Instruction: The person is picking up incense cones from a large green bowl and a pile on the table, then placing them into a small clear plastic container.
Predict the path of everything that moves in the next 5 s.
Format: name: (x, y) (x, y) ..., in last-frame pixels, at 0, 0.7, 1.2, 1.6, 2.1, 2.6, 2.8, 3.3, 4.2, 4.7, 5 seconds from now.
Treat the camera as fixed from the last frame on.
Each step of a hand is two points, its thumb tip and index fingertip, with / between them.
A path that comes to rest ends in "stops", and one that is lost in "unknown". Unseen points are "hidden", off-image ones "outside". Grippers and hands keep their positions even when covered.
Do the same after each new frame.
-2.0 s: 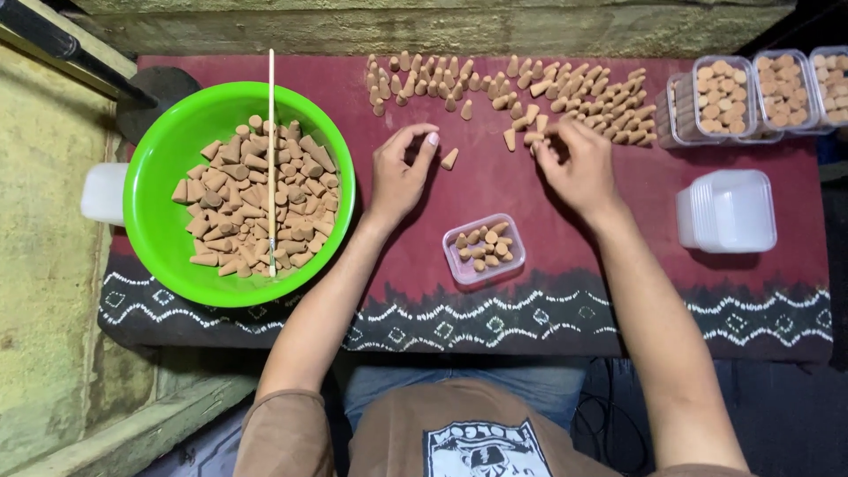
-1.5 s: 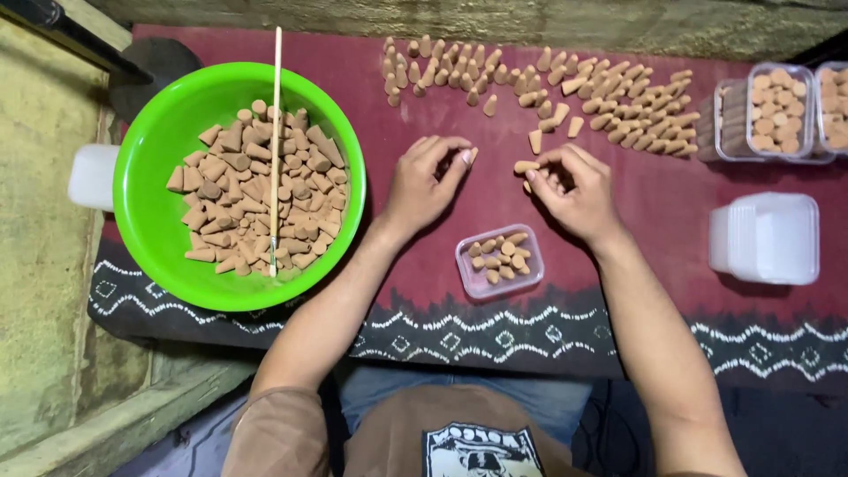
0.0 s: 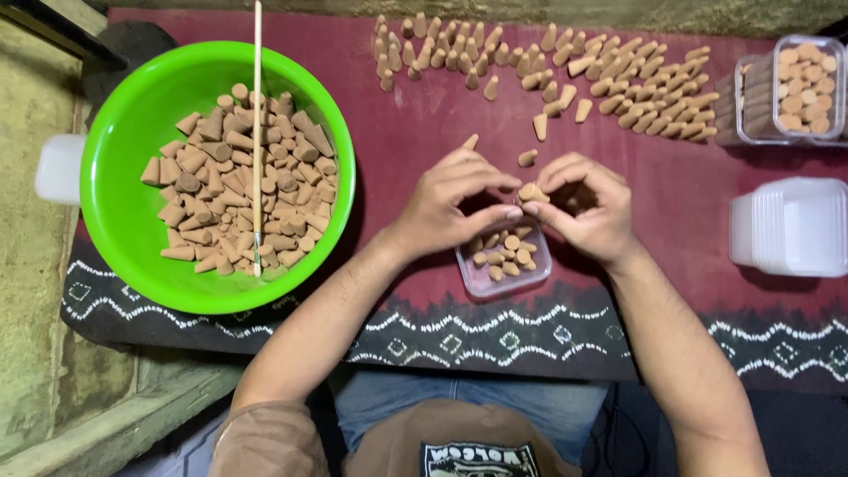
tan incense cone: (533, 193) (549, 180) (480, 243) (465, 245) (462, 246) (463, 252) (463, 252) hidden hidden hidden hidden
tan incense cone: (510, 195) (504, 163) (485, 152) (484, 152) (482, 152) (482, 152) (483, 156) (517, 193) (492, 237) stops
left hand: (512, 209)/(512, 185) (493, 173)/(494, 153) (480, 156)/(483, 139) (480, 156)/(483, 139) (480, 156)/(483, 139) (479, 154)/(482, 138) (479, 158)/(484, 142) (515, 219)/(507, 199) (468, 252)/(483, 207) (468, 247)/(481, 213) (468, 247)/(481, 215)
right hand: (525, 199)/(546, 188) (533, 185)/(557, 173) (484, 246)/(489, 242) (469, 252)/(471, 248) (472, 252)/(472, 252) (483, 250)/(470, 246) (514, 205)/(512, 202) (509, 202)/(513, 186) (490, 242)/(497, 242) stops

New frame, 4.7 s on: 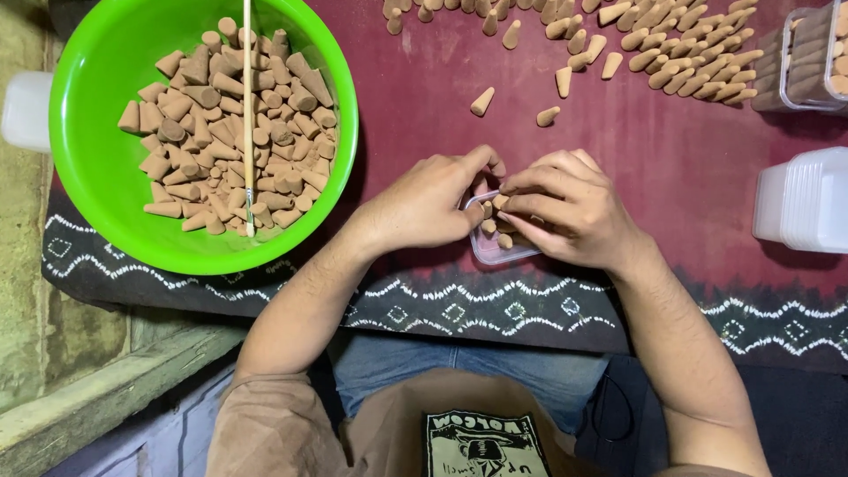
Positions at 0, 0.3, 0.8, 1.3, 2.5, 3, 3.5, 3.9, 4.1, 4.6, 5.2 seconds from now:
tan incense cone: (547, 117) (547, 117) (547, 117) (547, 117) (508, 221) (512, 235) (489, 243) (477, 237) hidden hidden hidden
left hand: (480, 213)/(496, 177) (480, 213)/(495, 179) (481, 219)/(501, 172) (480, 162)/(482, 141) (486, 151)/(488, 126) (494, 150)/(490, 131) (492, 149)/(488, 125) stops
right hand: (505, 209)/(507, 210) (504, 210)/(505, 208) (505, 209)/(503, 207) (563, 128)/(566, 114) (516, 231)/(511, 227) (520, 248)/(521, 233) (522, 245)/(510, 242) (502, 243)/(497, 232) (483, 263)/(485, 245) (471, 280)/(485, 245) (480, 284)/(483, 248)

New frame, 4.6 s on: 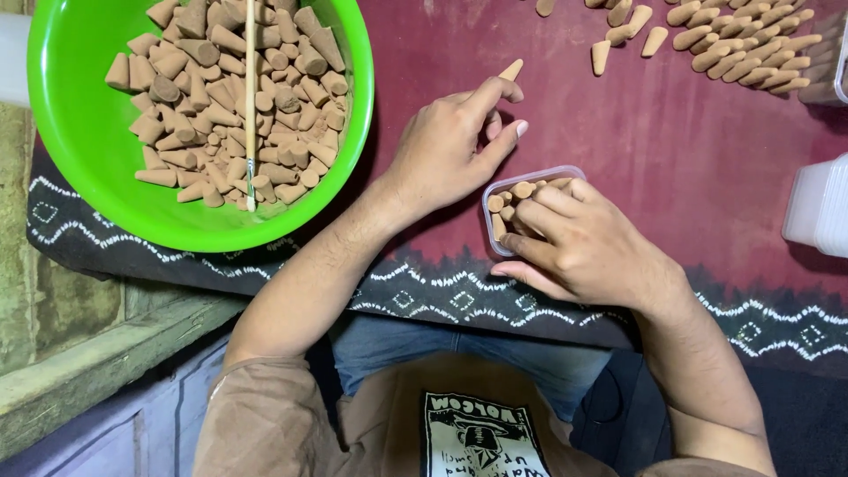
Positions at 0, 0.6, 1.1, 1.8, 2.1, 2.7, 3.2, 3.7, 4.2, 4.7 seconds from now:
left hand: (520, 125)/(522, 94) (518, 124)/(518, 99) (521, 127)/(521, 99) (528, 134)/(523, 115) (507, 211)/(521, 161) (496, 210)/(520, 165) stops
right hand: (489, 271)/(506, 234) (498, 275)/(503, 237) (495, 276)/(529, 254) (498, 281)/(517, 249) (497, 277)/(525, 251) (494, 291)/(520, 253) (496, 289)/(517, 252) (503, 281)/(517, 252) (510, 257)/(502, 252) (522, 247)/(524, 248)

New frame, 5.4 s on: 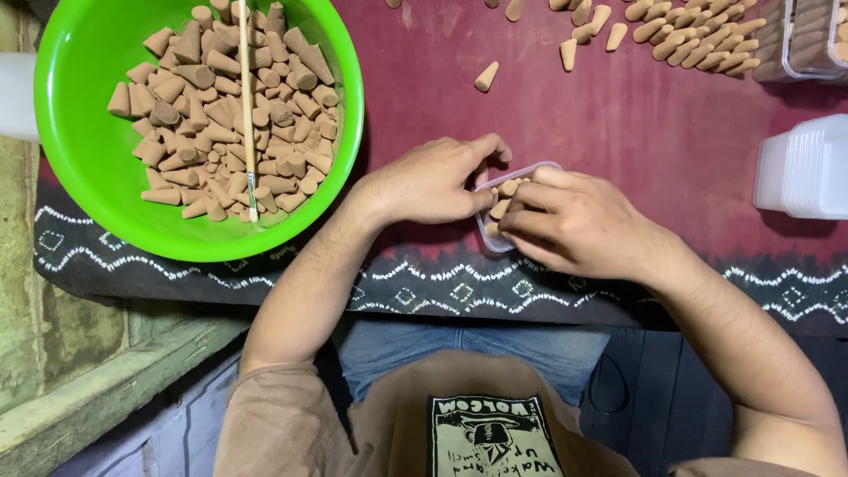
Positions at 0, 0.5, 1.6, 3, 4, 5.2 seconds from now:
tan incense cone: (486, 77) (486, 77) (486, 77) (486, 77) (490, 80) (507, 85)
tan incense cone: (567, 54) (567, 54) (567, 54) (567, 54) (552, 99) (560, 143)
tan incense cone: (583, 33) (583, 33) (583, 33) (583, 33) (556, 91) (574, 125)
left hand: (492, 201)/(494, 174) (494, 206)/(492, 169) (498, 186)/(508, 155) (486, 91)/(478, 66) (493, 89)/(496, 62) (504, 83)/(516, 79)
right hand: (504, 230)/(507, 224) (533, 210)/(531, 204) (513, 220)/(513, 212) (591, 75)/(604, 40) (553, 95)/(555, 81) (573, 129)/(585, 115)

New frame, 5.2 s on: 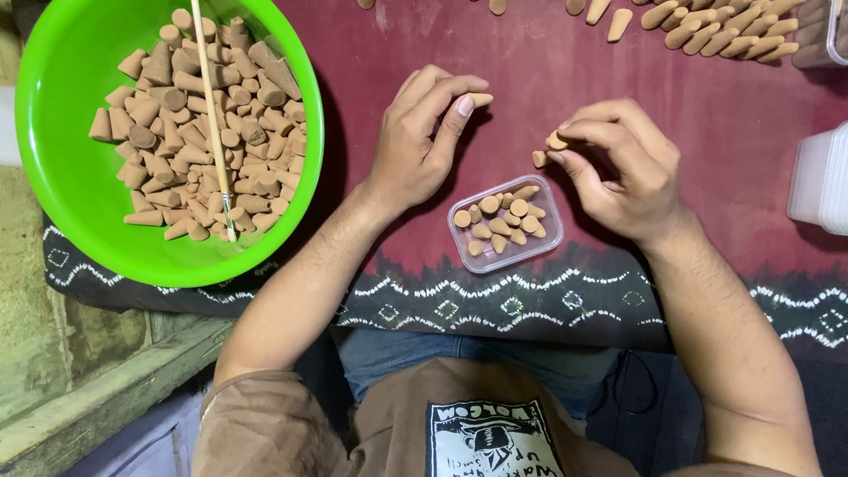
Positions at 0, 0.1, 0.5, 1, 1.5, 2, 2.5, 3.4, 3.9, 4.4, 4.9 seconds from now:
tan incense cone: (558, 139) (561, 139) (549, 166) (545, 202) (546, 160) (591, 115) (571, 144) (521, 221) (513, 230) (560, 167) (553, 176)
left hand: (468, 101)/(486, 92) (469, 102)/(485, 89) (477, 104)/(485, 95) (474, 105)/(477, 86) (489, 114)/(480, 90) (493, 120)/(490, 94) (487, 112)/(484, 89) (477, 115)/(480, 95) (475, 115)/(477, 99) (489, 251)/(488, 223) (485, 257)/(490, 235)
right hand: (555, 145)/(567, 130) (555, 143)/(567, 133) (568, 162)/(560, 162) (546, 212)/(569, 197) (550, 166)/(566, 159) (583, 117)/(609, 110) (567, 149)/(592, 138) (514, 238)/(533, 216) (516, 243)/(520, 232) (557, 171)/(577, 154) (546, 181)/(571, 162)

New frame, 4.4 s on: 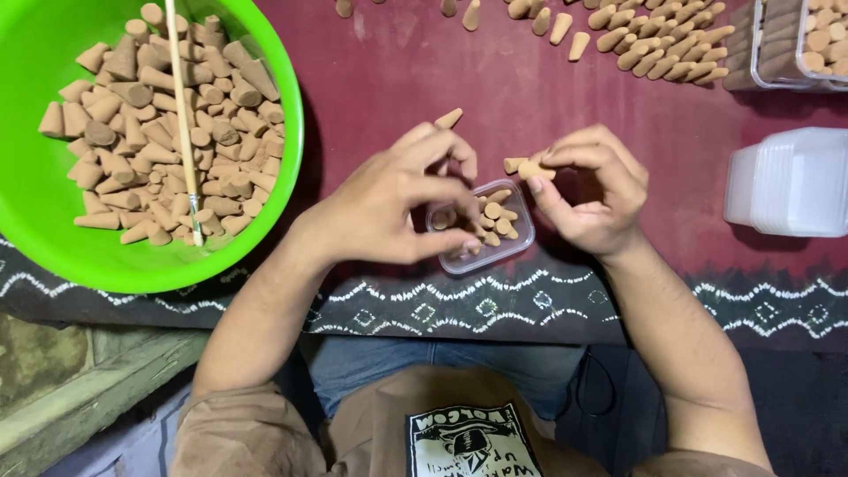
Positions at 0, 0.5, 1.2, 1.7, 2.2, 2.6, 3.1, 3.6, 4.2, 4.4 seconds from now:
tan incense cone: (534, 171) (527, 179) (520, 196) (519, 193) (577, 158) (555, 126) (528, 136) (513, 144) (519, 144) (524, 141)
left hand: (472, 249)/(470, 223) (466, 257)/(470, 236) (463, 247)/(469, 219) (462, 249)/(457, 233) (453, 167)/(428, 179) (441, 134)/(426, 147) (442, 130)/(421, 134) (440, 132)/(424, 133) (406, 62)/(398, 41) outside
right hand: (533, 174)/(551, 159) (522, 183)/(545, 166) (516, 203)/(538, 190) (505, 200)/(536, 185) (581, 165)/(607, 156) (551, 123)/(575, 123) (529, 132)/(536, 125) (510, 154)/(515, 135) (515, 161)/(515, 136) (518, 156)/(518, 132)

